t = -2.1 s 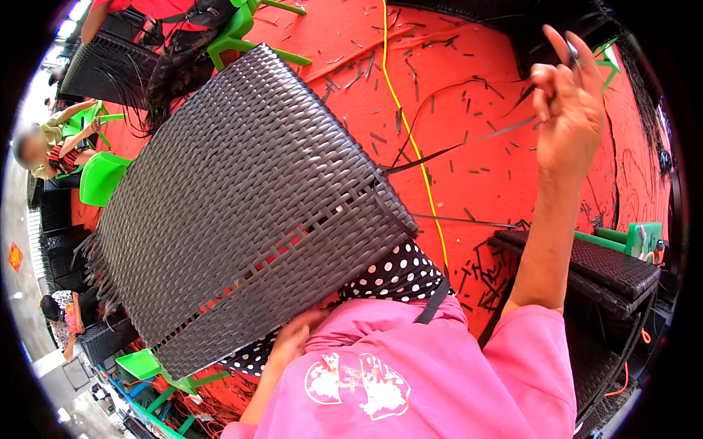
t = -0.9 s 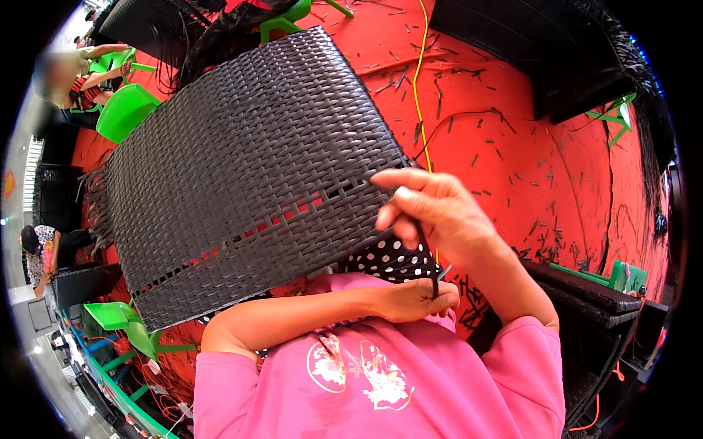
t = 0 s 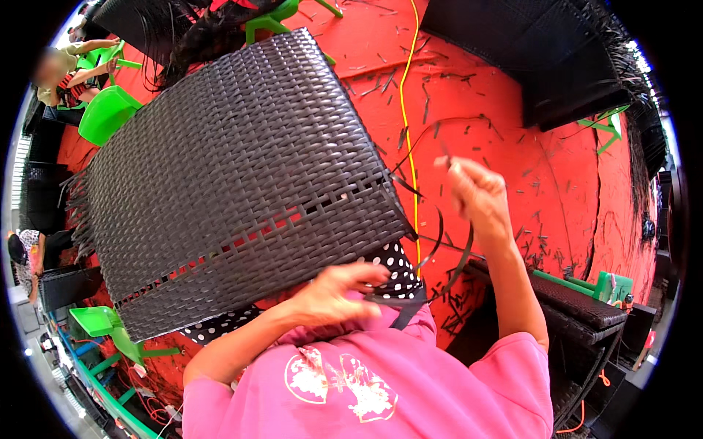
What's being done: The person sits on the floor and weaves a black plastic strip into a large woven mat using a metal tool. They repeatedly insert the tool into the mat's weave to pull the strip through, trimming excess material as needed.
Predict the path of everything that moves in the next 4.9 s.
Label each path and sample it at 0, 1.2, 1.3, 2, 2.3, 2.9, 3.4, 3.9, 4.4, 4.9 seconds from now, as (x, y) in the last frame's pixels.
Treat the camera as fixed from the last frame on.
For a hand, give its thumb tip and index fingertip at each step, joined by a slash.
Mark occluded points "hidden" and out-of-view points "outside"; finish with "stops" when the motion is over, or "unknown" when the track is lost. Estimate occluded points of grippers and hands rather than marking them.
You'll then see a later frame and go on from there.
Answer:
black plastic strip: (466, 250) (426, 241) (423, 242) (360, 162) hidden hidden hidden hidden hidden hidden
left hand: (379, 316)/(384, 258) (359, 189)/(352, 178) (364, 192)/(354, 182) (349, 188)/(334, 189) (229, 262)/(220, 269) (256, 437)/(260, 437) (271, 431)/(274, 431) outside outside outside
right hand: (445, 173)/(435, 168) (411, 177)/(405, 169) (402, 177)/(404, 178) (375, 158)/(383, 163) (360, 165)/(367, 159) (233, 212)/(233, 199) (218, 215)/(226, 206) (121, 187)/(129, 174) (96, 175)/(101, 163) (116, 130)/(119, 114)

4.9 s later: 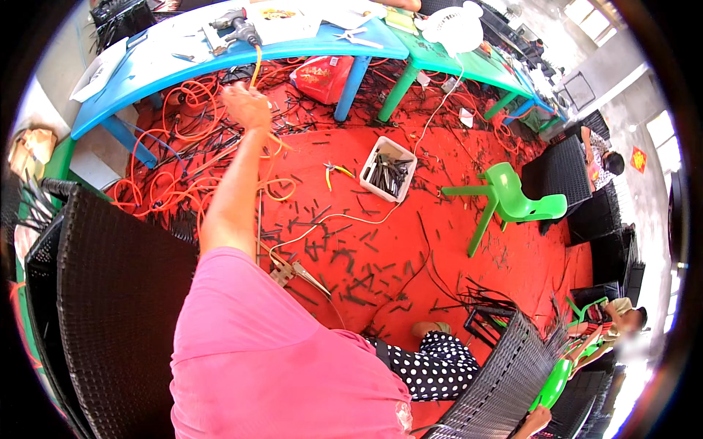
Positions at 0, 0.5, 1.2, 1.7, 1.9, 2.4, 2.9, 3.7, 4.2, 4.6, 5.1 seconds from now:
black plastic strip: hidden hidden outside (447, 434) (448, 438) outside outside outside outside outside outside
pointed metal weaving tool: hidden hidden (160, 63) (180, 79) (192, 89) (485, 220) outside outside outside outside outside
left hand: (251, 88)/(242, 85) (176, 85)/(171, 82) (175, 69)/(173, 63) (178, 69)/(177, 65) (198, 111)/(200, 101) (463, 200)/(459, 194) (465, 429)/(464, 428) outside outside outside outside
right hand: (539, 407)/(539, 411) (576, 386)/(576, 389) (563, 420)/(557, 429) (550, 423)/(542, 430) (548, 432)/(544, 435) (450, 435)/(441, 430) outside outside unknown

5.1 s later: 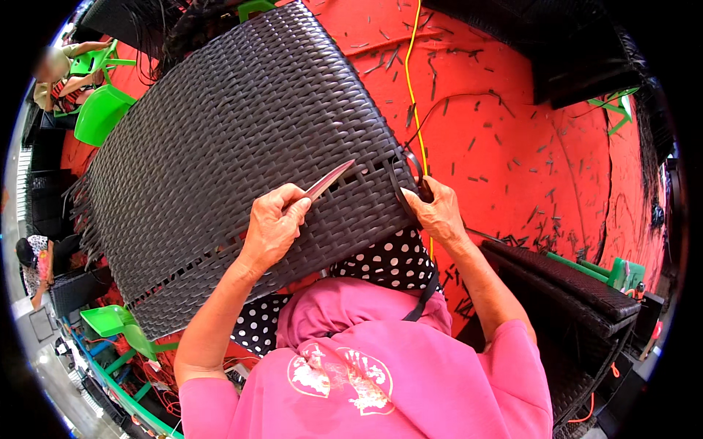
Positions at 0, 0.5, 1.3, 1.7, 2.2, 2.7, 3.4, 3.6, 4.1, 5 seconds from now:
black plastic strip: (421, 176) (427, 167) (415, 173) (413, 177) (417, 165) (413, 170) (412, 209) (409, 209) (440, 196) (389, 191)
pointed metal weaving tool: (323, 184) (323, 175) (340, 170) (346, 176) (346, 183) (345, 186) (361, 174) (360, 174) (317, 182) (329, 182)
left hand: (307, 201)/(309, 206) (312, 197)/(319, 194) (318, 175)/(320, 171) (332, 181)/(335, 178) (331, 189)/(334, 188) (328, 193)/(330, 192) (327, 188)/(328, 189) (326, 189)/(328, 189) (295, 193)/(297, 191) (303, 187)/(304, 184)
right hand: (401, 188)/(413, 194) (406, 192)/(429, 194) (396, 189)/(415, 185) (406, 196)/(416, 180) (438, 154)/(428, 174) (395, 204)/(410, 205) (323, 196)/(329, 183) (321, 199)/(328, 184) (345, 213)/(353, 212) (382, 222)/(394, 224)

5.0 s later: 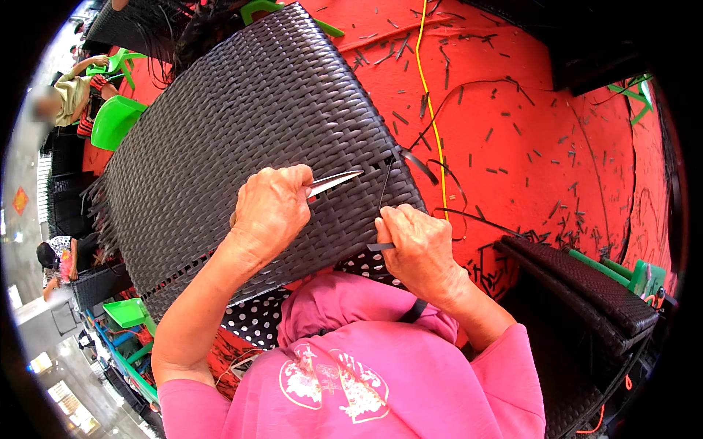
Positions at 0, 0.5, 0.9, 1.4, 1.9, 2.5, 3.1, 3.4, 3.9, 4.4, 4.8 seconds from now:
black plastic strip: (386, 192) (402, 236) (406, 156) (384, 168) (383, 171) (386, 169) (393, 176) (386, 176) (375, 182) (382, 179) (354, 184)
pointed metal weaving tool: (327, 183) (333, 184) (339, 184) (334, 186) (335, 184) (341, 187) (335, 192) (338, 191) (337, 194) (333, 193) (283, 201)
left hand: (300, 189)/(303, 186) (315, 191)/(319, 194) (320, 191)/(319, 190) (312, 189)/(311, 190) (309, 184)/(311, 187) (321, 192)/(316, 194) (311, 194)/(308, 194) (316, 196)/(313, 195) (317, 196)/(314, 195) (312, 195)/(309, 195) (262, 213)/(257, 218)
right hand: (379, 224)/(390, 226) (395, 224)/(404, 200) (417, 159)/(417, 170) (396, 167)/(399, 165) (393, 165)/(397, 167) (396, 162)/(403, 163) (403, 172)/(408, 174) (395, 174)/(402, 178) (378, 176)/(388, 178) (393, 184)/(398, 178) (372, 190)/(359, 182)

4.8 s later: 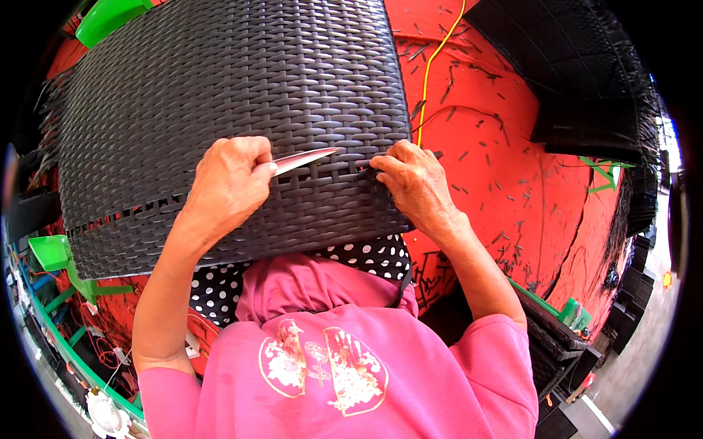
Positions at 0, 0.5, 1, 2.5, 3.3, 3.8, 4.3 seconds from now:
black plastic strip: (367, 166) (358, 166) (375, 166) (371, 161) (336, 165) stops
pointed metal weaving tool: (297, 160) (311, 177) (327, 174) (318, 172) (279, 167) (264, 188) (278, 179)
left hand: (269, 167)/(258, 170) (283, 178)/(275, 181) (299, 176)/(294, 173) (295, 172)/(287, 172) (251, 173)/(242, 182) (238, 189)/(231, 194) (255, 181)/(248, 182)
right hand: (382, 176)/(374, 166) (377, 182)/(372, 171) (381, 172)/(382, 168) (384, 166)/(381, 157) (352, 174)/(346, 162) (349, 175)/(356, 167) (350, 173)/(346, 161)

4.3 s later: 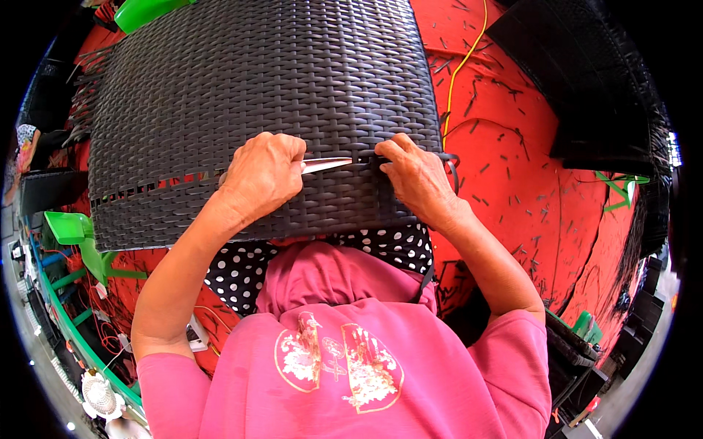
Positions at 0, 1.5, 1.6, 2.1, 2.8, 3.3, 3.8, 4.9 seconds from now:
black plastic strip: (371, 160) (359, 165) stops
right hand: (385, 166)/(382, 154) (333, 228)/(329, 213) (331, 228)/(327, 213) (326, 220)/(318, 199) (318, 218)/(312, 199) (316, 218)/(312, 202) (302, 215)/(306, 206) (409, 171)/(401, 154)

